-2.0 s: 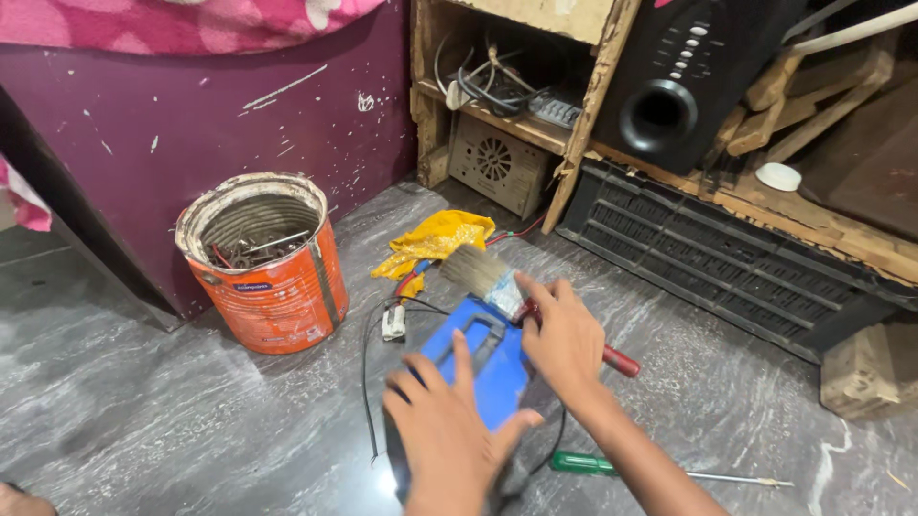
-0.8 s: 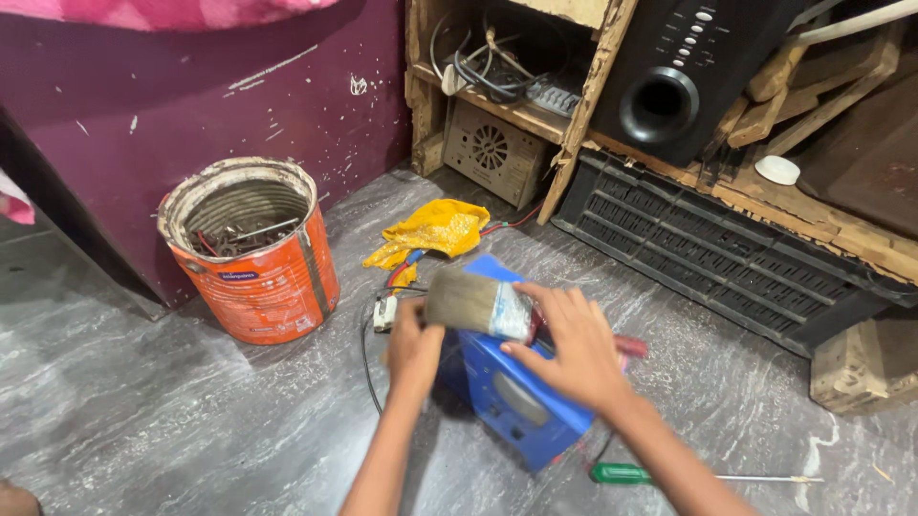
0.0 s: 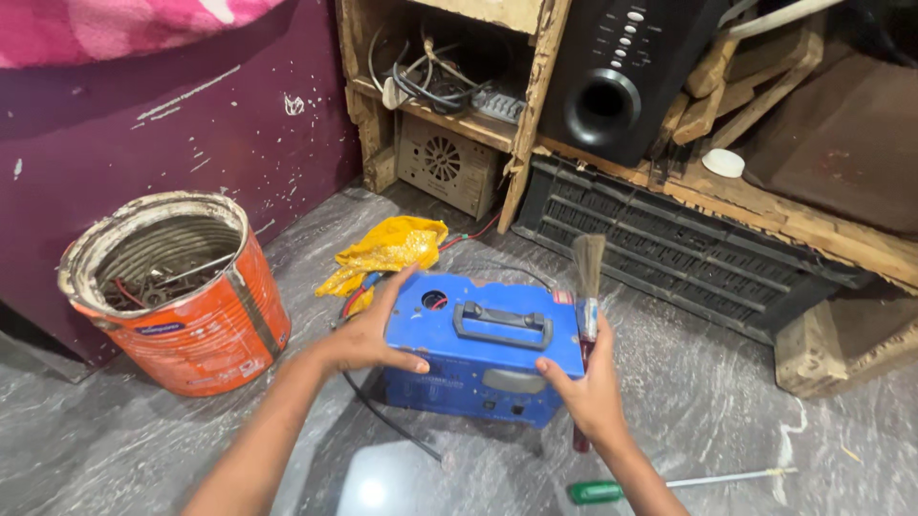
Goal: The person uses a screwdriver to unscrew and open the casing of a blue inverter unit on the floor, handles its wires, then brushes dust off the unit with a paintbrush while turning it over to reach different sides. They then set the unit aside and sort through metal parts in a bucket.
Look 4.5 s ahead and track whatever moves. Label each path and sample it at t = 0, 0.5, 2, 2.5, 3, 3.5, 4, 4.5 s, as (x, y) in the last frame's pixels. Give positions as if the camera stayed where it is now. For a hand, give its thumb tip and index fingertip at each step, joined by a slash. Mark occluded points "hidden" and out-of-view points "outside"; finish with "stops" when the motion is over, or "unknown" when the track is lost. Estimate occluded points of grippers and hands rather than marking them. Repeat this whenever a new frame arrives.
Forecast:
blue inverter unit: (483, 344) (484, 336) (498, 374) (493, 369) (481, 355) stops
red-handled paintbrush: (587, 330) (581, 321) hidden hidden (583, 408) (583, 408) (581, 377) (632, 343)
left hand: (423, 373)/(413, 263) (431, 359)/(419, 279) (469, 428)/(414, 350) (458, 391)/(411, 325) (431, 316)/(399, 292) (486, 316)/(442, 267) (480, 326)/(446, 275) (467, 334)/(455, 272)
right hand: (536, 359)/(592, 307) (571, 358)/(595, 317) (582, 380)/(578, 341) (569, 341)/(569, 355) (545, 286)/(539, 312) (549, 281)/(539, 299) (576, 394)/(588, 354) (600, 350)/(602, 307)

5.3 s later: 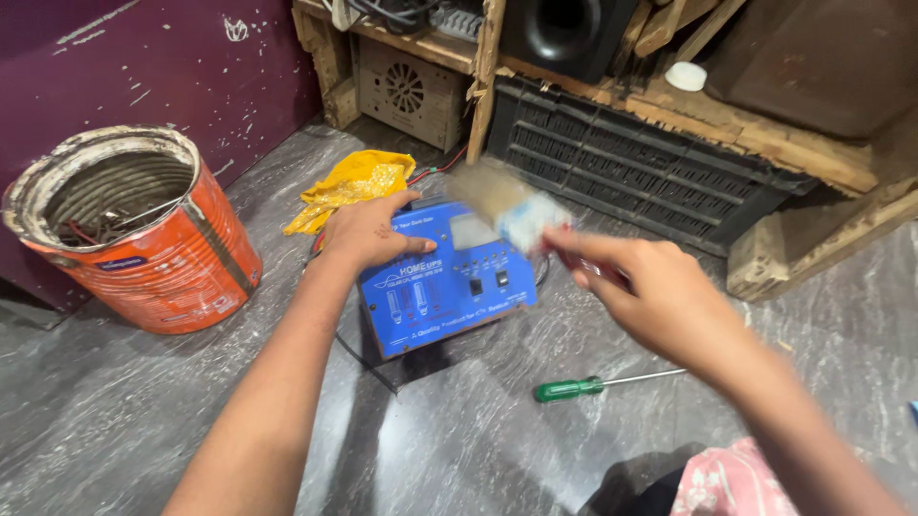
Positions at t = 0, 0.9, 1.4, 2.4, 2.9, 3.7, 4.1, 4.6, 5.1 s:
red-handled paintbrush: (545, 234) (520, 404) (474, 428) (521, 366) (535, 316) (622, 306) stops
left hand: (430, 253)/(414, 194) (430, 249)/(415, 194) (412, 199)/(413, 193) (425, 224)/(414, 198) stops
right hand: (592, 284)/(566, 247) (540, 429)/(510, 408) (500, 448)/(463, 421) (537, 388)/(507, 368) (550, 349)/(516, 325) (471, 281)/(526, 188) (472, 286)/(524, 182) (477, 289)/(528, 187) (476, 285)/(528, 192)

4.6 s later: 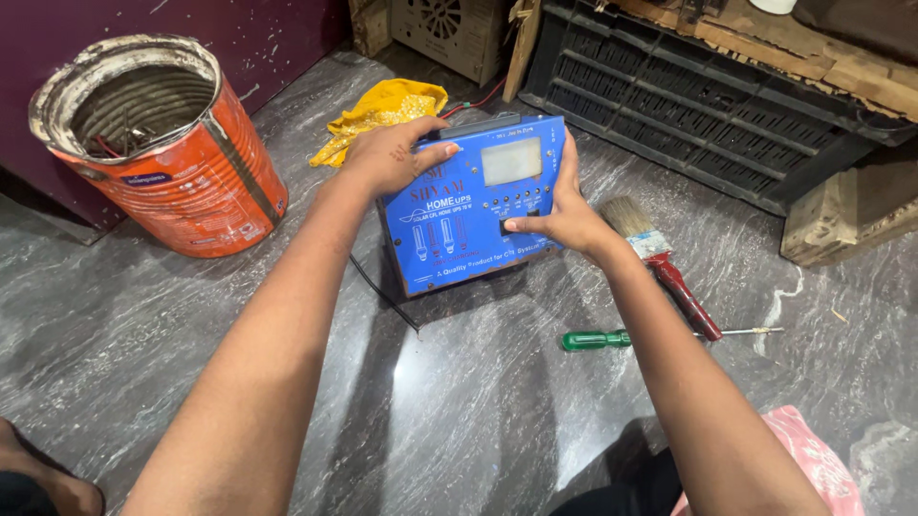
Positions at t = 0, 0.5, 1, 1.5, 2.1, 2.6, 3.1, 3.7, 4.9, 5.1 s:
blue inverter unit: (470, 205) (470, 207) (470, 205) (469, 205) (469, 207) (476, 200) (476, 196) (482, 195) stops
right hand: (501, 227)/(566, 116) (500, 224)/(566, 123) (505, 234)/(567, 124) (509, 223)/(559, 143) (505, 227)/(559, 145) (510, 221)/(563, 143) (510, 224)/(560, 141) (536, 211)/(565, 155) (533, 211)/(556, 168) (536, 206)/(558, 169)

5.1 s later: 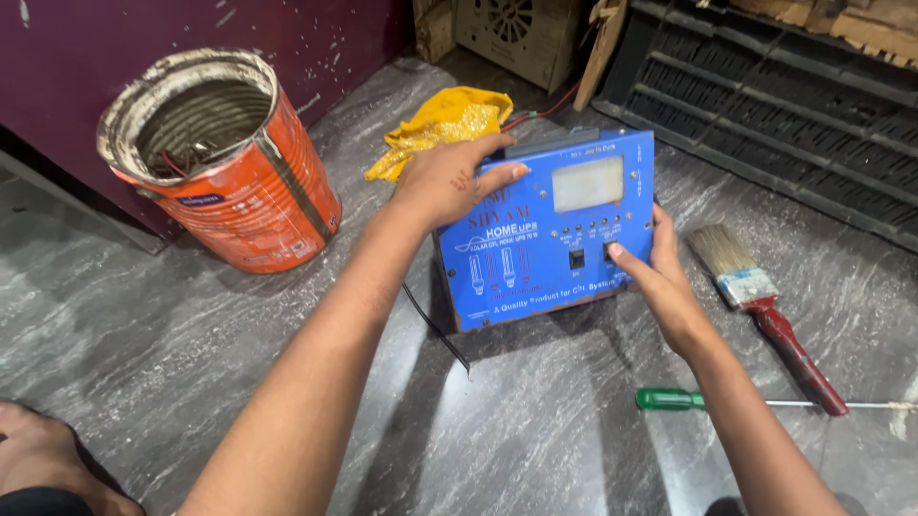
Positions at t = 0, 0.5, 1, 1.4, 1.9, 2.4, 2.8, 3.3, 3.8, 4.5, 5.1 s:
blue inverter unit: (545, 229) (548, 231) (547, 226) (548, 226) (543, 232) (542, 236) (532, 265) (555, 269) (543, 270) (533, 239) (520, 138)
left hand: (523, 174)/(508, 141) (523, 176)/(510, 143) (520, 174)/(507, 141) (520, 171)/(508, 138) (519, 172)/(505, 139) (523, 208)/(506, 142) (538, 256)/(520, 176) (565, 333)/(557, 251) (499, 230)/(459, 199) (419, 248)/(404, 229) (274, 166)/(213, 98)
right hand: (612, 250)/(643, 203) (613, 247)/(640, 208) (612, 246)/(636, 207) (608, 248)/(633, 203) (609, 252)/(644, 204) (609, 249)/(642, 206) (563, 199)/(580, 142) (582, 294)/(590, 231) (561, 314)/(584, 216) (504, 349)/(514, 241) (521, 210)/(531, 110)

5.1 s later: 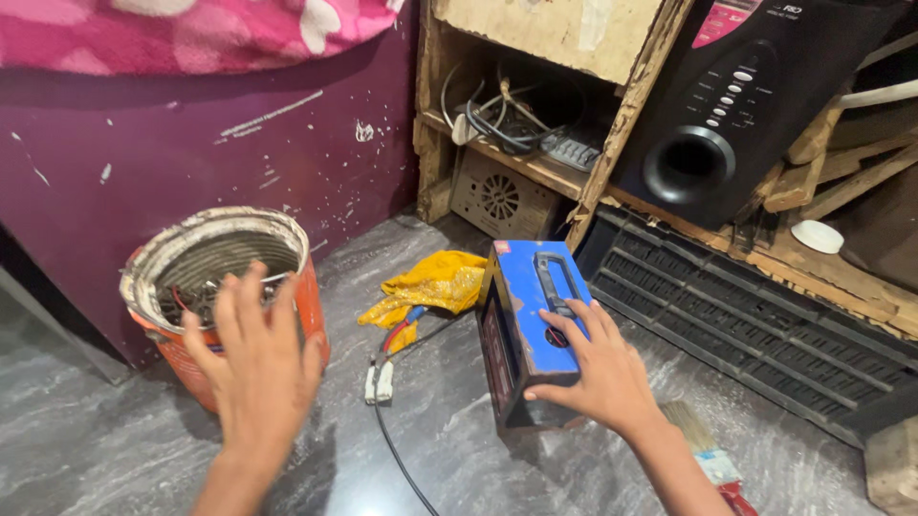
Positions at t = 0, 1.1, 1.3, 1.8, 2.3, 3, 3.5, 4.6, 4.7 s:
blue inverter unit: (534, 333) (626, 302) (626, 300) (633, 305) stops
orange bucket of metal parts: (222, 304) (220, 296) (223, 298) (224, 300) (223, 301) (222, 301) (233, 356) (412, 504) (414, 500)
black cable: (387, 441) (387, 441) (387, 441) (369, 423) (405, 436) (583, 379) (524, 432) (615, 426) (615, 426)
left hand: (316, 341)/(283, 283) (284, 353)/(249, 304) (297, 353)/(256, 301) (294, 362)/(252, 313) (290, 361)/(247, 309) (280, 353)/(243, 309) (301, 399)/(251, 394) (347, 487)/(321, 412) (337, 493)/(343, 426)
right hand: (532, 397)/(544, 311) (628, 360)/(646, 276) (627, 356)/(645, 275) (386, 503)/(399, 441) (618, 443)/(622, 414) (762, 416)/(758, 392) outside/(544, 466) (447, 464)/(491, 370) (481, 467)/(496, 404)

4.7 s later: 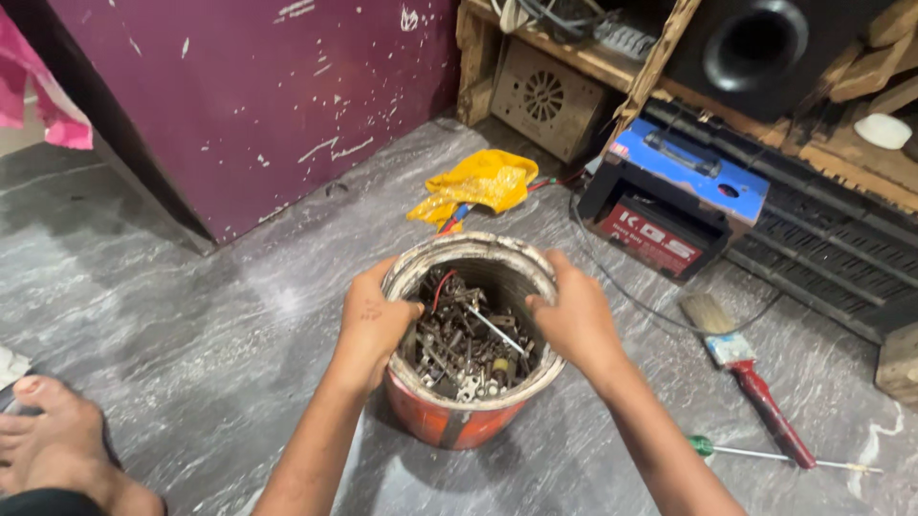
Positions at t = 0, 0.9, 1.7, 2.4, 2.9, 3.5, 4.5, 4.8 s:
orange bucket of metal parts: (468, 341) (534, 402) (535, 403) (539, 389) (550, 392) (555, 411) (563, 376) (557, 380)
left hand: (421, 308)/(422, 264) (458, 348)/(489, 306) (480, 335)/(497, 297) (521, 299)/(509, 301) (529, 300)/(511, 301) (537, 313)/(514, 309) (561, 270)/(532, 269) (553, 271)/(522, 271)
right hand: (531, 299)/(545, 256) (610, 396)/(635, 347) (564, 421)/(560, 396) (567, 430)/(543, 382) (557, 426)/(511, 405) (574, 442)/(561, 440) (570, 434)/(553, 420) (569, 449)/(552, 425)

